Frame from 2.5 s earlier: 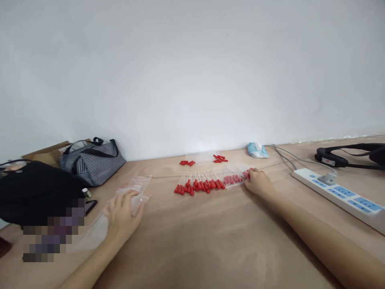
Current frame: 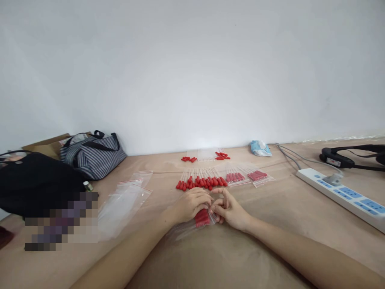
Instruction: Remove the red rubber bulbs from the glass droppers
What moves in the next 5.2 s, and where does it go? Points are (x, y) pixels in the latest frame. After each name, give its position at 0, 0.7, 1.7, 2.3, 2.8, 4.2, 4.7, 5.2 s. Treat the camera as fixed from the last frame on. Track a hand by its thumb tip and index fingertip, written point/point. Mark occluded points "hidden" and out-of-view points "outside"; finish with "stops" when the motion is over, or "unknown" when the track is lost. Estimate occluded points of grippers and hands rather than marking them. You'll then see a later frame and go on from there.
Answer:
clear zip bag for droppers: (195, 222) (194, 220) (193, 229) (199, 217) (201, 216) stops
bunch of red-bulb glass droppers: hidden hidden hidden hidden hidden (206, 212) (210, 211) (216, 203)
left hand: (209, 206)/(211, 209) (203, 202)/(205, 208) (208, 208)/(204, 216) (200, 232)/(201, 203) (197, 227)/(202, 204) (198, 222)/(202, 202) stops
right hand: (209, 207)/(214, 195) (213, 209)/(211, 213) (214, 212)/(214, 215) (218, 208)/(211, 209) (211, 214)/(204, 205) (217, 223)/(215, 212) (219, 227)/(215, 213) (222, 209)/(219, 200)

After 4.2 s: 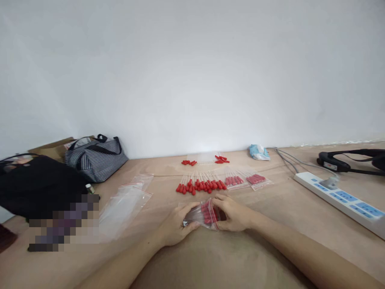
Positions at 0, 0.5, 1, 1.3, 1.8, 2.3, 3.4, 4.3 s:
clear zip bag for droppers: (200, 216) (201, 216) (202, 216) (201, 216) (202, 215) (202, 215) (205, 218) (196, 222)
bunch of red-bulb glass droppers: (206, 214) (209, 214) (215, 206) (229, 187) (218, 179) stops
bunch of red-bulb glass droppers: hidden hidden (199, 211) (199, 211) (199, 211) (199, 211) (215, 210) (201, 206)
left hand: (198, 224)/(201, 205) (197, 224)/(201, 206) (197, 224)/(200, 206) (196, 224)/(199, 205) (197, 224)/(200, 206) (197, 225)/(201, 209) (196, 222)/(202, 210) (207, 206)/(203, 207)
right hand: (216, 226)/(214, 215) (218, 230)/(214, 216) (221, 212)/(218, 203) (237, 181)/(235, 179) (219, 180)/(214, 177) (221, 188)/(222, 190) (222, 215)/(222, 207) (206, 227)/(201, 227)

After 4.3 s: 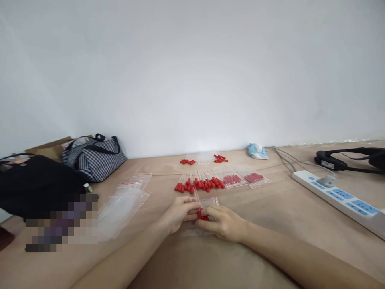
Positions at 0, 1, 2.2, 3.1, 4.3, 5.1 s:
clear zip bag for droppers: (194, 224) (194, 224) (166, 213) (116, 220) stops
clear zip bag for droppers: (232, 178) (232, 178) (232, 178) (233, 178) (191, 232) (189, 233)
bunch of red-bulb glass droppers: (199, 205) (187, 177) (186, 182) (186, 182) hidden hidden
left hand: (205, 205)/(201, 205) (197, 177)/(192, 176) (161, 199)/(158, 203) (191, 212)/(195, 208) (202, 218)/(206, 210) (200, 213)/(212, 215)
right hand: (204, 226)/(199, 225) (209, 227)/(205, 221) (211, 221)/(205, 219) (231, 183)/(231, 185) (206, 204)/(209, 202) (216, 220)/(215, 226)

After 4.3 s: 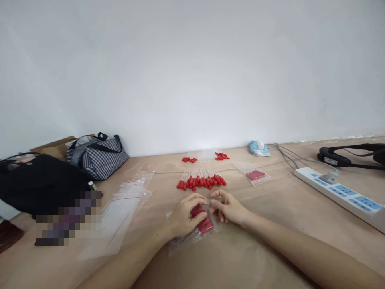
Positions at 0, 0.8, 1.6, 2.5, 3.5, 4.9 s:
clear zip bag for droppers: (194, 228) (192, 229) (193, 229) (192, 230) (199, 219) (204, 211)
bunch of red-bulb glass droppers: hidden hidden hidden hidden (196, 218) (215, 203)
left hand: (204, 214)/(208, 207) (202, 210)/(214, 211) (208, 211)/(212, 215) (208, 212)/(210, 219) (199, 234)/(202, 206) (202, 224)/(204, 203)
right hand: (208, 201)/(211, 199) (217, 216)/(217, 222) (216, 216)/(215, 220) (214, 216)/(213, 222) (214, 213)/(208, 216) (222, 205)/(218, 200)

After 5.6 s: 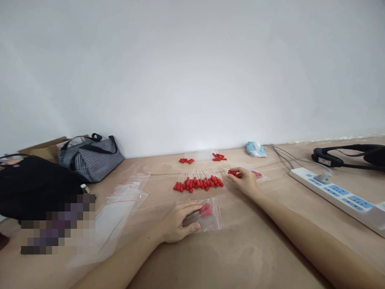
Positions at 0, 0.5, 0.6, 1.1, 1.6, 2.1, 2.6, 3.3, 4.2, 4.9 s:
clear zip bag for droppers: (202, 216) (202, 217) (202, 217) (202, 215) (201, 217) (202, 217) (202, 217) (171, 202) (130, 218) (130, 218)
clear zip bag for droppers: (256, 176) (256, 176) (256, 176) (256, 176) (256, 176) (256, 176) (256, 176) (256, 176) (252, 179) (207, 224)
bunch of red-bulb glass droppers: (229, 172) (225, 178) stops
bunch of red-bulb glass droppers: (199, 213) (199, 213) (199, 213) (199, 213) (206, 215) (215, 208) (243, 164) (230, 179) stops
left hand: (199, 228)/(204, 206) (200, 230)/(205, 207) (200, 227)/(205, 206) (198, 222)/(204, 208) (199, 225)/(204, 208) (199, 225)/(203, 209) (193, 205)/(194, 203) (164, 195)/(163, 188) (164, 202)/(165, 199) (194, 210)/(197, 200)
right hand: (228, 175)/(229, 172) (223, 183)/(223, 179) (226, 179)/(226, 178) (211, 212)/(212, 209) (215, 220)/(217, 210) (222, 214)/(222, 206) (245, 166)/(246, 165) (239, 184)/(228, 176) (248, 174)/(256, 168) (209, 231)/(200, 207)

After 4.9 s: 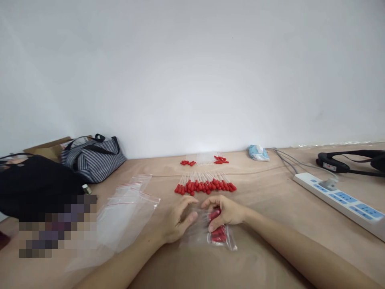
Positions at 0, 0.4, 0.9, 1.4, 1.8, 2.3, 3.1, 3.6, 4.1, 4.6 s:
clear zip bag for droppers: (211, 231) (202, 225) (200, 231) (201, 234) (198, 234) (197, 234) (202, 227) (203, 218) (203, 220) (205, 221)
bunch of red-bulb glass droppers: hidden hidden hidden hidden hidden hidden (202, 221) (202, 221) (206, 218) (217, 218)
left hand: (195, 213)/(199, 204) (198, 219)/(207, 209) (208, 207)/(218, 206) (214, 213)/(215, 218) (209, 211)/(211, 218) (209, 212)/(212, 219) (200, 237)/(204, 211) (201, 229)/(207, 207) (201, 230)/(206, 208) (201, 232)/(206, 211)
right hand: (211, 236)/(202, 211) (215, 214)/(217, 202) (215, 222)/(218, 202) (214, 226)/(217, 204) (216, 221)/(215, 215) (219, 218)/(217, 224) (224, 219)/(214, 222) (214, 228)/(213, 213) (215, 228)/(215, 216) (222, 225)/(218, 213)

